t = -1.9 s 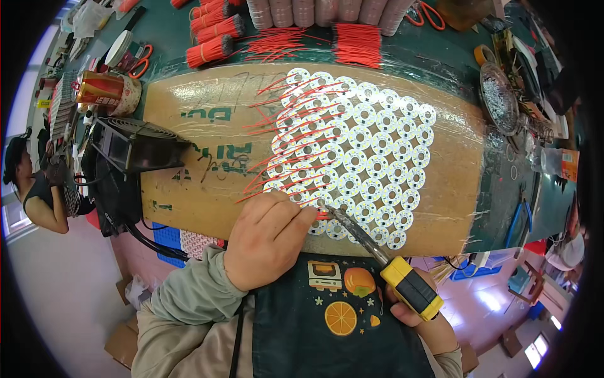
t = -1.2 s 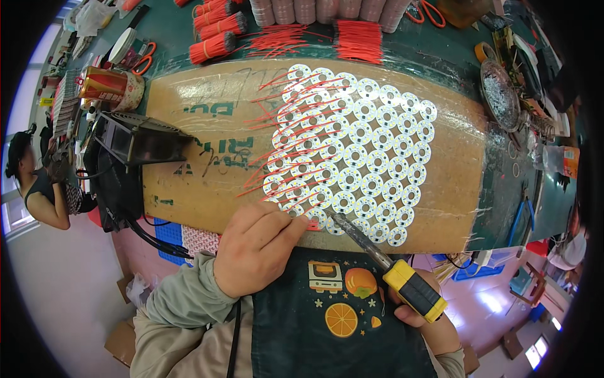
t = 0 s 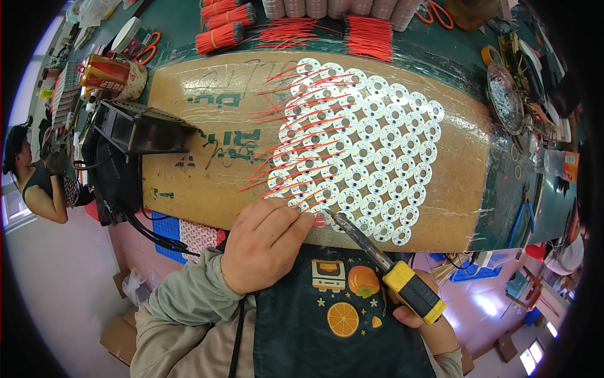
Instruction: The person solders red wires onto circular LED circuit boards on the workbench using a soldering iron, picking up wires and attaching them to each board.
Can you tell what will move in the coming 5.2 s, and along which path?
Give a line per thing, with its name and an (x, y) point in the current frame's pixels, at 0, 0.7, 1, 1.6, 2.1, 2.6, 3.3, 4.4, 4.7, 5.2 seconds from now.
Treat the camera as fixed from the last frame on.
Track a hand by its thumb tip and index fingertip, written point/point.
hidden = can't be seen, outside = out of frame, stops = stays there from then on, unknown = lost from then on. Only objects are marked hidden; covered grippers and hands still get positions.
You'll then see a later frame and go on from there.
yellow soldering gun: (396, 275) (401, 276) (397, 276) (430, 273) (408, 283) (403, 281) (413, 286) (410, 287) (415, 281) (411, 271)
small bunch of red wires: (319, 220) (318, 230) (317, 230) (318, 234) (336, 223) (337, 223) (336, 226) (341, 230) (341, 233) (345, 200)
left hand: (294, 229)/(309, 216) (295, 244)/(310, 225) (291, 237)/(310, 226) (297, 242)/(310, 224) (313, 237)/(330, 222) (315, 236)/(329, 220) (316, 239)/(329, 221) (315, 241)/(336, 229) (319, 239)/(336, 226) (318, 215)/(337, 199)
right hand: (381, 317)/(385, 286) (393, 318)/(387, 288) (389, 316)/(390, 287) (403, 317)/(406, 289) (393, 317)/(391, 289) (389, 314)/(391, 289) (401, 317)/(406, 302) (398, 320)/(403, 301) (397, 316)/(397, 288) (396, 309)/(393, 281)

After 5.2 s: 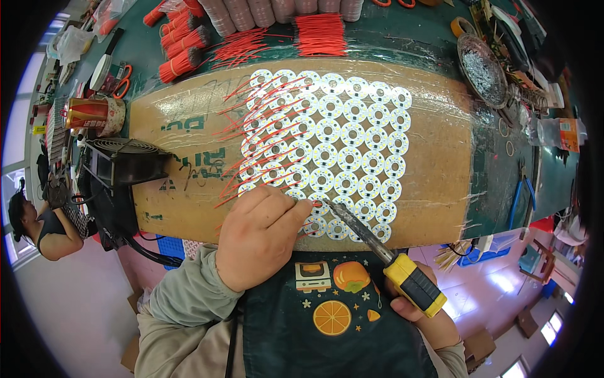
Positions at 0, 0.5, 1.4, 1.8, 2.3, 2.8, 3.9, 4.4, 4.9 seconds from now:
yellow soldering gun: (399, 267) (394, 264) (401, 272) (398, 273) (411, 272) (397, 274) (402, 256) (396, 254) (408, 254)
small bunch of red wires: (316, 204) (316, 203) (321, 213) (321, 212) (321, 211) (320, 210) (314, 183) (317, 181) hidden
left hand: (292, 222)/(307, 205) (292, 219)/(308, 205) (296, 230)/(317, 215) (294, 227)/(315, 214) (297, 225)/(315, 211) (296, 227)/(313, 213) (293, 199)/(312, 183) (296, 203)/(309, 181) unknown
right hand: (386, 308)/(381, 279) (385, 300)/(395, 292) (390, 308)/(401, 293) (388, 306)/(397, 292) (391, 309)/(390, 281) (384, 307)/(385, 279) (387, 296)/(393, 282) (376, 293)/(381, 272) (386, 294)/(388, 277)

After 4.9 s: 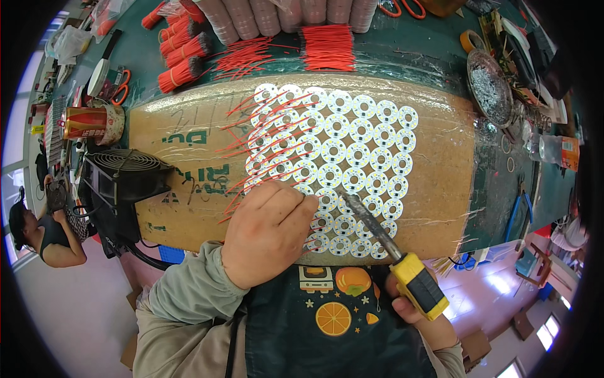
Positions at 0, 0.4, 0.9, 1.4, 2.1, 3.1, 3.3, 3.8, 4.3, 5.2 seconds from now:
yellow soldering gun: (407, 267) (453, 240) (466, 203) (465, 202) (466, 201) (471, 206) (454, 223) (403, 269) stops
small bunch of red wires: hidden hidden hidden (331, 51) (330, 59) (330, 154) (329, 176) (326, 219) (327, 226) (327, 219)
right hand: (384, 305)/(387, 288) (425, 292)/(425, 238) (452, 256)/(437, 210) (453, 255)/(436, 209) (452, 253)/(435, 209) (456, 258)/(438, 212) (435, 286)/(427, 226) (391, 308)/(396, 294) stops

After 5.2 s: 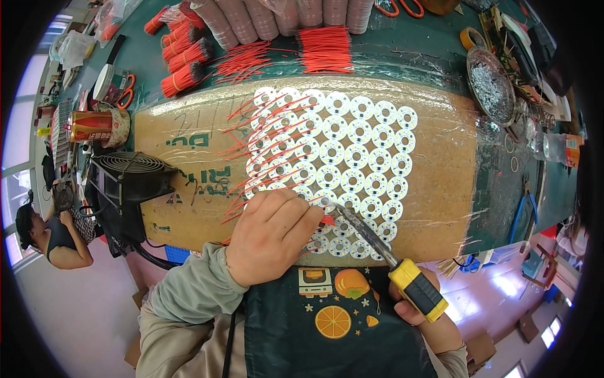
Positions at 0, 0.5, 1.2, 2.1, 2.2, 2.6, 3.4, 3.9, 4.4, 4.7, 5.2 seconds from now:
yellow soldering gun: (404, 273) (415, 267) (400, 251) (411, 253) (412, 253) (406, 260) (407, 261) (434, 241) (406, 230) (405, 230) (416, 233)
small bunch of red wires: (327, 220) (318, 225) (320, 191) (322, 191) (321, 192) (325, 200) (327, 201) (323, 178) (325, 167) stops
left hand: (304, 233)/(317, 209) (293, 236)/(308, 213) (298, 209)/(310, 185) (292, 207)/(313, 187) (293, 207)/(314, 187) (297, 213)/(317, 193) (301, 212)/(318, 193) (296, 192)/(308, 173) (301, 179)/(317, 162) stops
right hand: (388, 308)/(397, 294) (393, 310)/(387, 275) (387, 298)/(382, 264) (391, 296)/(387, 276) (395, 292)/(399, 285) (393, 300)/(400, 289) (390, 299)/(399, 290) (407, 296)/(405, 268) (387, 281)/(390, 250) (385, 280)/(392, 252) (394, 281)/(399, 269)

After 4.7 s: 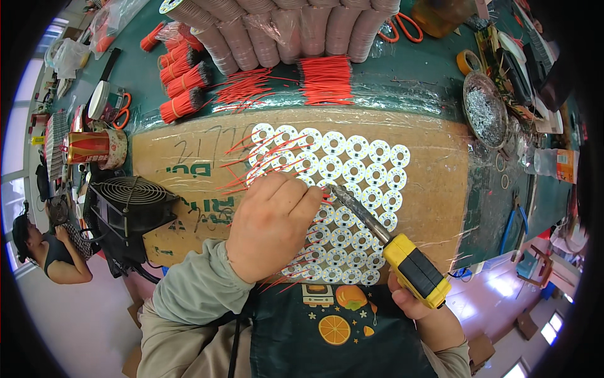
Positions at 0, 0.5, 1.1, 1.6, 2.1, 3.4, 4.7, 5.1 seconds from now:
yellow soldering gun: (399, 249) (410, 252) (402, 259) (408, 258) (517, 237) hidden (407, 242) (406, 237)
small bunch of red wires: (325, 197) (325, 197) (329, 206) (327, 207) (312, 191) (273, 162) (326, 178) (331, 173)
left hand: (301, 209)/(317, 191) (301, 210)/(318, 192) (310, 218)/(321, 197) (305, 217)/(322, 197) (292, 195)/(303, 184) (273, 164)/(273, 160) (307, 187)/(320, 175) (309, 183)/(322, 171)
right hand: (382, 296)/(387, 270) (390, 297)/(394, 285) (386, 304)/(392, 274) (388, 301)/(393, 288) (492, 290)/(492, 236) unknown

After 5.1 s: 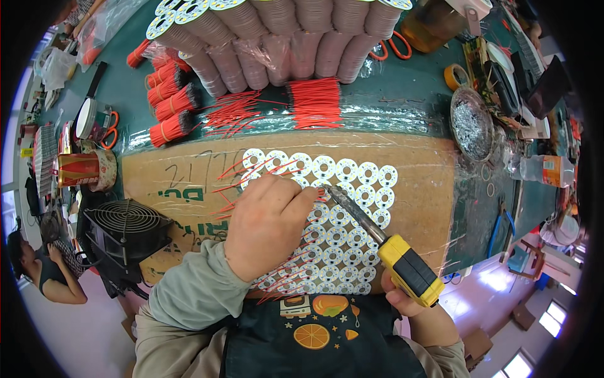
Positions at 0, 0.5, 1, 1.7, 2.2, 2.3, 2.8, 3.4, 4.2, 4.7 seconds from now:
yellow soldering gun: (394, 249) (390, 247) (401, 248) (395, 257) (399, 256) (401, 255) (395, 255) (406, 241) (388, 226) (396, 226)
small bunch of red wires: (321, 195) (321, 194) (321, 195) (323, 202) (323, 203) (324, 203) (322, 198) (321, 192) (320, 169) (320, 171)
right hand: (377, 298)/(382, 264) (372, 296)/(380, 263) (382, 294)/(388, 286) (377, 303)/(383, 269) (380, 301)/(386, 286) (381, 300)/(387, 288) (379, 299)/(383, 281) (385, 289)/(390, 282) (372, 279)/(380, 255) (373, 280)/(381, 262)

